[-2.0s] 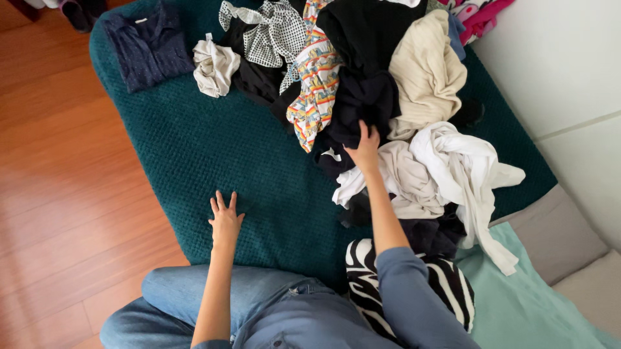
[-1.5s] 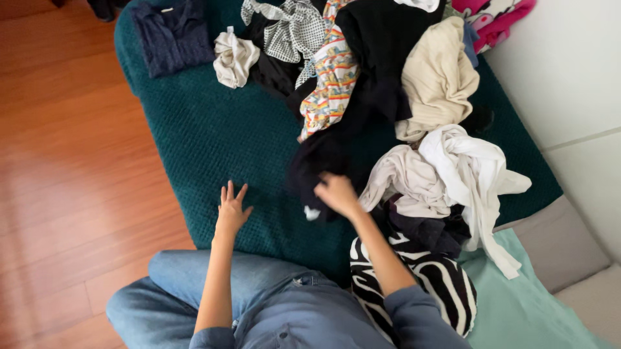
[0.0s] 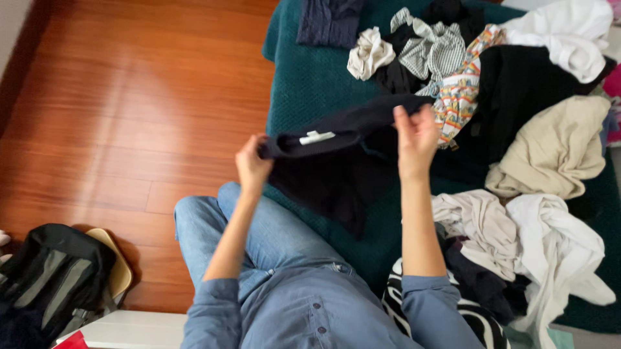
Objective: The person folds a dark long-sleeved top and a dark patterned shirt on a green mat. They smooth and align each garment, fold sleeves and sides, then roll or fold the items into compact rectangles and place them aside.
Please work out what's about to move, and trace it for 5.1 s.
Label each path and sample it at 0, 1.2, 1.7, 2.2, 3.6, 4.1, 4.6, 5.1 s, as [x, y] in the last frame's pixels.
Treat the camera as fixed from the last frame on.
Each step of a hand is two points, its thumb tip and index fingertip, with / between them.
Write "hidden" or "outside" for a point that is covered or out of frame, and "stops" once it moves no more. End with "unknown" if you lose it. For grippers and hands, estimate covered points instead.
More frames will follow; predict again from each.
dark navy long-sleeved top: [335, 160] [217, 98] [327, 158] [338, 165] [336, 155] stops
crumpled light beige garment: [370, 54] [370, 54] [370, 54] [370, 54] [370, 54] [369, 57] [401, 93] [404, 88]
left hand: [271, 150]/[268, 137] outside [354, 72]/[362, 46] [299, 172]/[293, 148] [295, 184]/[290, 155] [285, 173]/[286, 157] [298, 185]/[293, 155] [297, 184]/[292, 156]
right hand: [396, 108]/[401, 114] [306, 167]/[306, 153] [428, 195]/[427, 186] [395, 198]/[406, 187] [408, 123]/[409, 109] [377, 83]/[376, 85] [410, 112]/[412, 114] [391, 99]/[389, 89]

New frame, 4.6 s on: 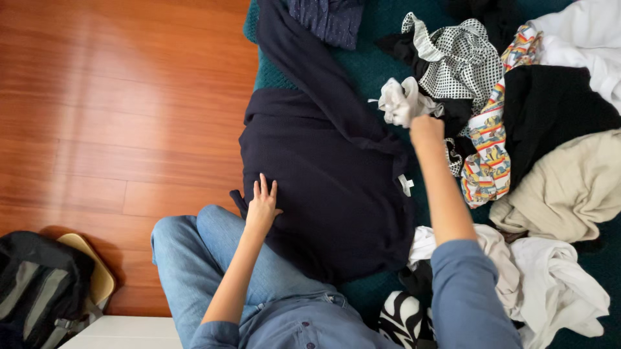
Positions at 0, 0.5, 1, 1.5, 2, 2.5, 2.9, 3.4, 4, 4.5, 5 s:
dark navy long-sleeved top: [325, 179] [322, 177] [323, 179] [322, 185] [332, 179] [333, 168] [331, 208] [321, 213] [325, 216] [334, 217] [322, 153]
crumpled light beige garment: [406, 102] [409, 101] [528, 158] [534, 183] stops
left hand: [280, 214]/[274, 180] [280, 212]/[273, 180] [279, 212]/[272, 179] [270, 192]/[267, 182] [245, 154]/[243, 142] [262, 118]/[242, 112] [235, 184]/[229, 179] [236, 180]/[233, 180] [225, 224]/[223, 210] [220, 194]/[219, 195] [216, 72]/[209, 64]
right hand: [415, 125]/[417, 127] [392, 113]/[390, 99] [547, 169]/[557, 163] [356, 156]/[367, 134] [467, 101]/[468, 106] [420, 156]/[442, 153] [425, 196]/[437, 195] [387, 186]/[390, 169] [425, 212]/[430, 212] [449, 188]/[447, 189] [473, 46]/[477, 41]

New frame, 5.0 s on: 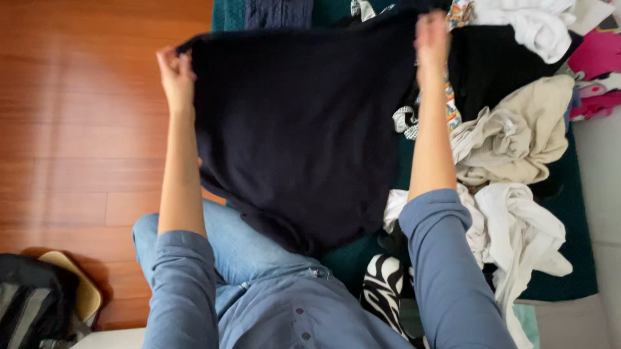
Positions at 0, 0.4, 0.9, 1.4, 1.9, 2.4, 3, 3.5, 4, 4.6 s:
dark navy long-sleeved top: [296, 131] [306, 149] [302, 135] [315, 139] [307, 135] [309, 147] stops
left hand: [184, 57]/[177, 49] [277, 173]/[269, 151] [263, 217]/[258, 186] [255, 214]/[250, 206] [248, 208]/[253, 192] [199, 215]/[203, 211] [266, 196]/[263, 178] stops
right hand: [421, 20]/[425, 16] [344, 158]/[354, 142] [345, 181]/[355, 162] [322, 260]/[312, 241] [348, 204]/[340, 200] [356, 233]/[352, 227] [392, 188]/[397, 187] [403, 176]/[410, 170] [377, 124]/[397, 105] [359, 177]/[373, 156]

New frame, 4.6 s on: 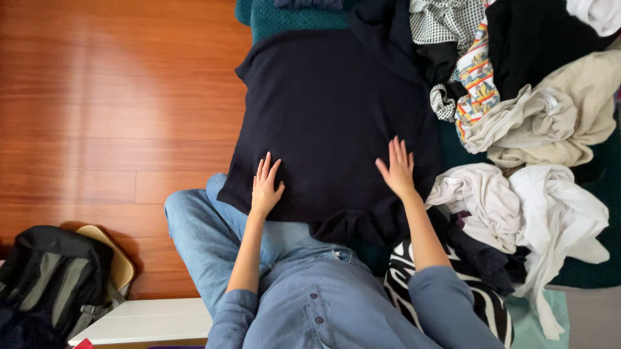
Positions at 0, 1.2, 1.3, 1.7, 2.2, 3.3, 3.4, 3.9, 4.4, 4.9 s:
dark navy long-sleeved top: [330, 131] [336, 109] [339, 104] [341, 106] [337, 107] [319, 129] [320, 128] [319, 129] [320, 129] [331, 130]
left hand: [282, 183]/[279, 160] [233, 121]/[228, 118] [244, 112]/[235, 100] [257, 139]/[240, 124] [235, 134]/[233, 130] [190, 158]/[183, 160] [200, 167]/[193, 167] [225, 159]/[211, 151] [208, 170]/[210, 158] [266, 176]/[268, 167]
right hand: [377, 161]/[392, 140] [432, 109]/[433, 102] [427, 108]/[440, 92] [415, 175]/[434, 164] [434, 163]/[439, 162] [427, 177]/[433, 178] [419, 177]/[428, 175] [395, 140]/[408, 136] [418, 133]/[423, 125] [338, 189]/[342, 195]

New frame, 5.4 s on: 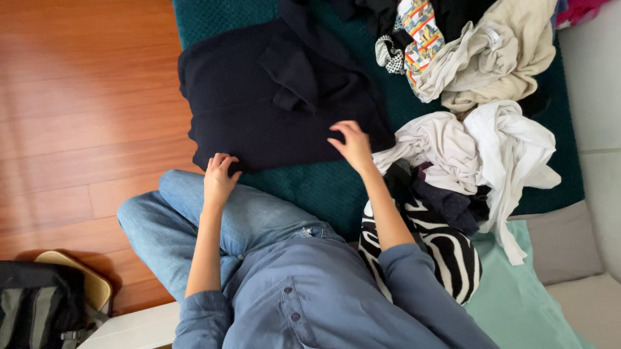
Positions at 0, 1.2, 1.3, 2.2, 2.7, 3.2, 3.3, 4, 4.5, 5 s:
dark navy long-sleeved top: [281, 99] [284, 108] [284, 107] [264, 109] [276, 104] [286, 103] [285, 102] [282, 103] [283, 110] [282, 111]
left hand: [240, 173]/[237, 160] [212, 159]/[208, 126] [210, 161]/[205, 133] [156, 171]/[156, 161] [186, 170]/[175, 152] [263, 161]/[250, 137] [263, 161]/[250, 137] [265, 173]/[266, 166] [260, 166]/[259, 162] [243, 157]/[248, 150]
right hand: [330, 138]/[334, 127] [381, 147]/[384, 143] [381, 147]/[383, 143] [392, 139]/[390, 137] [376, 139]/[379, 131] [349, 156]/[360, 133] [361, 152]/[374, 132] [386, 138]/[394, 130] [326, 137]/[338, 118] [269, 185]/[262, 172]

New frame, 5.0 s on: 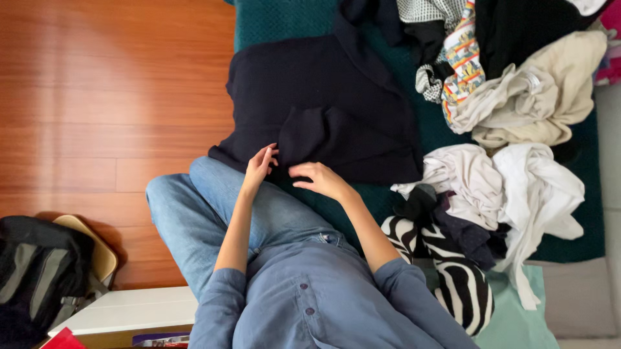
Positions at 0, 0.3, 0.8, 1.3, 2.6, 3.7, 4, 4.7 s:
dark navy long-sleeved top: [318, 114] [319, 114] [319, 114] [311, 114] [311, 116] [321, 101] [312, 98] [313, 101]
left hand: [270, 151]/[275, 145] [286, 148]/[281, 143] [230, 143]/[225, 129] [212, 135]/[198, 112] [206, 161]/[173, 138] [230, 120]/[232, 110] [229, 77]/[225, 56] [242, 66]/[234, 48]
right hand: [293, 183]/[289, 169] [343, 167]/[346, 164] [383, 156]/[373, 156] [395, 150]/[380, 146] [400, 161]/[410, 154] [357, 115]/[368, 103] [322, 58]/[333, 30] [353, 29]/[351, 28]

